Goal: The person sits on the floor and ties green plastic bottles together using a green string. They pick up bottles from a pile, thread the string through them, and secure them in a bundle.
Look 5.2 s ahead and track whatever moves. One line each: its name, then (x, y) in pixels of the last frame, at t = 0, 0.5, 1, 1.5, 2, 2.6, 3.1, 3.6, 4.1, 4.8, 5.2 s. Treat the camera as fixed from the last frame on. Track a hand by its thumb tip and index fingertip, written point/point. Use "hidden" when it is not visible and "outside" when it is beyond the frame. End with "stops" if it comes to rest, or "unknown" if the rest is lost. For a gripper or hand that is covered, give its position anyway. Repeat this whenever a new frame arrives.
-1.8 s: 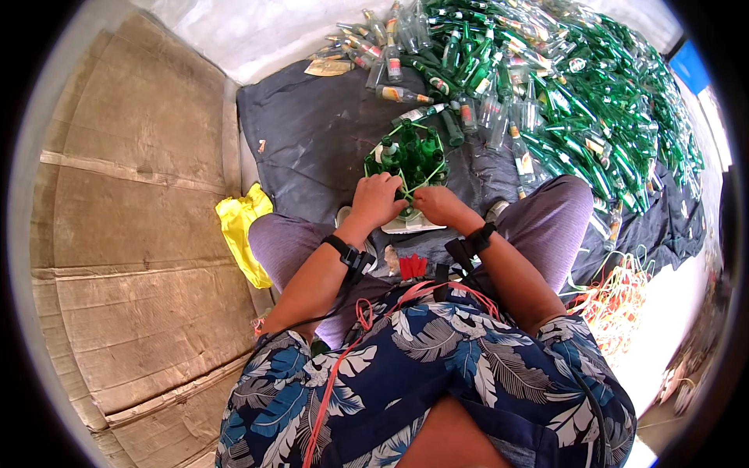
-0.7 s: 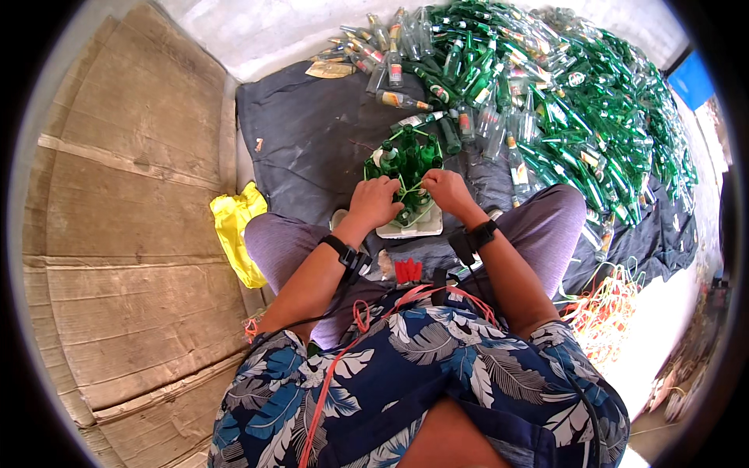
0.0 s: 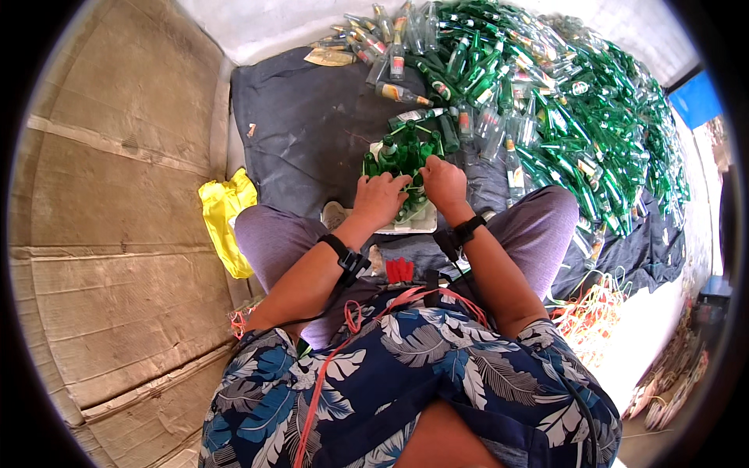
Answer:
left hand: (406, 194)/(406, 186) (406, 195)/(409, 187) (407, 197)/(409, 186) (392, 180)/(387, 168) (369, 194)/(367, 191) (355, 164)/(356, 160) (415, 185)/(415, 180) (406, 195)/(408, 195) (405, 194)/(409, 192) (407, 196)/(411, 197) (405, 190)/(403, 188)
right hand: (423, 169)/(432, 172) (434, 177)/(438, 180) (432, 181)/(433, 182) (433, 181)/(445, 175) (430, 182)/(432, 165) (418, 196)/(426, 181) stops

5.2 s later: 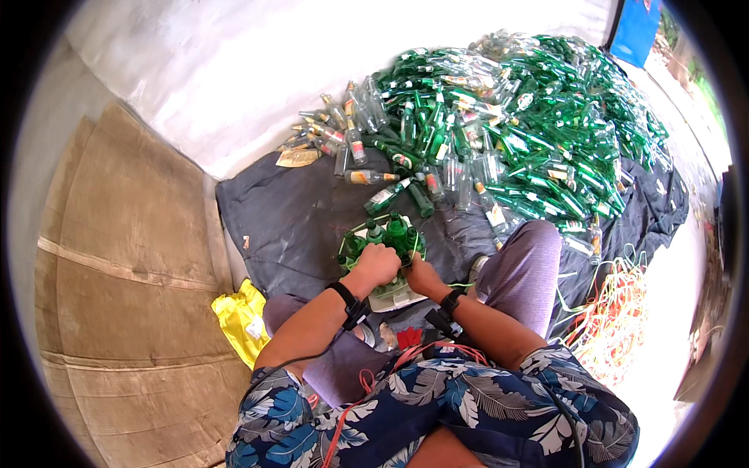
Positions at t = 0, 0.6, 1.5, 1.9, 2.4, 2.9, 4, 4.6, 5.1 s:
light green string: (401, 268) (400, 266) (387, 260) (384, 256) (392, 255) (392, 252) (387, 260) (394, 265) (395, 257)
left hand: (389, 270)/(388, 268) (386, 267)/(386, 264) (370, 249)/(370, 246) (369, 237)/(367, 236) (378, 232)/(383, 229) (383, 229)/(383, 228) (377, 235)/(381, 233) (387, 273)/(392, 264) (399, 270)/(397, 266)
right hand: (404, 268)/(410, 253) (402, 274)/(409, 279) (393, 274)/(393, 282) (395, 279)/(393, 286) (410, 273)/(405, 278) (405, 276)/(402, 282) (399, 294)/(400, 293) (398, 278)/(401, 278) (400, 265)/(397, 267)

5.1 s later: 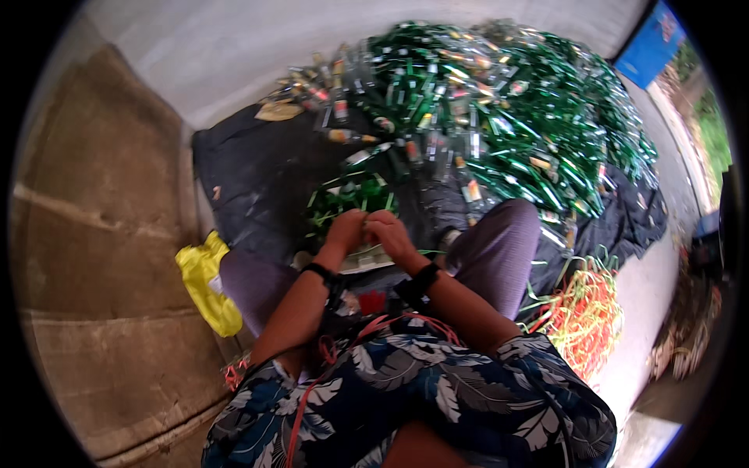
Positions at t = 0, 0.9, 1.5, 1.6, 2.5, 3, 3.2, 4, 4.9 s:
light green string: (365, 216) (371, 225) (379, 217) (381, 213) (391, 212) (389, 216) (389, 212) (392, 213) (384, 219)
left hand: (368, 232)/(366, 226) (365, 226)/(370, 222) (368, 224)/(369, 221) (370, 222)/(369, 222) (376, 218)/(372, 221) (375, 218)/(371, 221) (377, 220)/(372, 223) (377, 219)/(374, 220) (329, 219)/(313, 221)
right hand: (370, 225)/(366, 227) (377, 226)/(383, 235) (387, 196)/(393, 205) (391, 187)/(396, 195) (405, 202)/(403, 203) (398, 207)/(397, 211) (398, 210)/(398, 210) (396, 208)/(389, 197) (392, 210)/(388, 195)

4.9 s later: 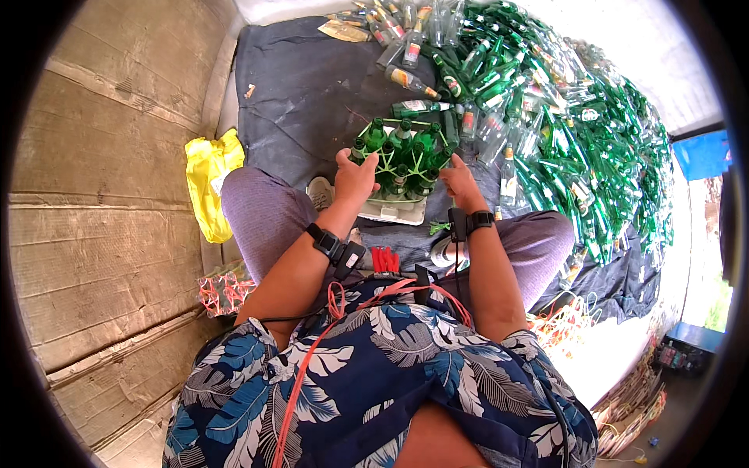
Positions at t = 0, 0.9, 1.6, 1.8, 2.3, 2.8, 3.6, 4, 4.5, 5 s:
light green string: (428, 178) (415, 186) (409, 186) (409, 186) (424, 185) (417, 184) (417, 188) (419, 185) (416, 182) (415, 179)
left hand: (377, 156)/(356, 151) (374, 152)/(359, 132) (374, 148)/(351, 133) (381, 153)/(366, 132) (410, 188)/(408, 187) (406, 190)/(408, 187) (409, 190)/(403, 187) (408, 187)/(403, 186) (406, 182)/(401, 179) (409, 177)/(398, 172)
right hand: (441, 173)/(440, 155) (422, 189)/(424, 170) (417, 186)/(425, 171) (416, 186)/(426, 169) (415, 185)/(427, 169) (412, 186)/(423, 173) stops

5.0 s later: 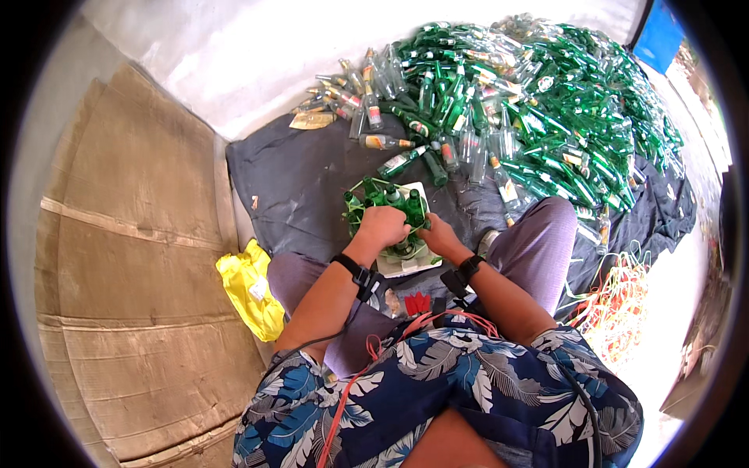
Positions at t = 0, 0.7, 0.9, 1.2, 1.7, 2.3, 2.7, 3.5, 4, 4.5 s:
left hand: (406, 229)/(396, 229) (389, 225)/(389, 221) (386, 220)/(385, 218) (384, 216)/(383, 215) (383, 206)/(385, 208) (393, 202)/(393, 200) (395, 204)/(393, 200) (389, 205)/(389, 204) (406, 240)/(408, 233) (402, 240)/(406, 233)
right hand: (418, 233)/(425, 220) (417, 232)/(423, 215) (418, 231)/(422, 216) (417, 232)/(421, 220) (416, 235)/(422, 218) (414, 237)/(418, 243) (412, 241)/(415, 245) (420, 246)/(424, 246) (426, 249)/(429, 248) (430, 250)/(432, 252)

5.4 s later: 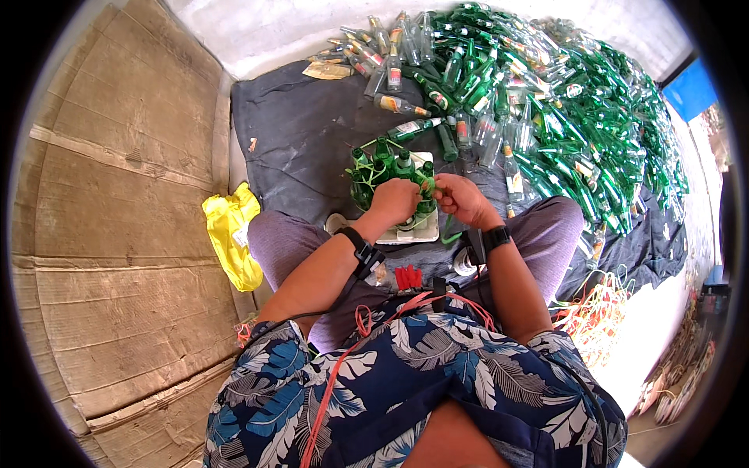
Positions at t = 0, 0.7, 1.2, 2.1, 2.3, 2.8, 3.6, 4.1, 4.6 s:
light green string: (427, 187) (430, 186) (427, 187) (422, 206) (420, 213) (428, 203) (422, 210) stops
left hand: (419, 199)/(412, 199) (420, 199)/(413, 199) (411, 195)/(408, 193) (364, 173)/(361, 157) (374, 167)/(376, 144) (419, 208)/(419, 205) (414, 217)/(411, 218) (406, 212)/(402, 209) (397, 206)/(396, 203)
right hand: (438, 181)/(440, 189) (438, 184)/(442, 185) (435, 184)/(435, 184) (432, 198)/(430, 178) (425, 212)/(428, 194) (422, 206)/(428, 191) (419, 209)/(429, 192) (418, 208)/(427, 193) (426, 212)/(432, 219)

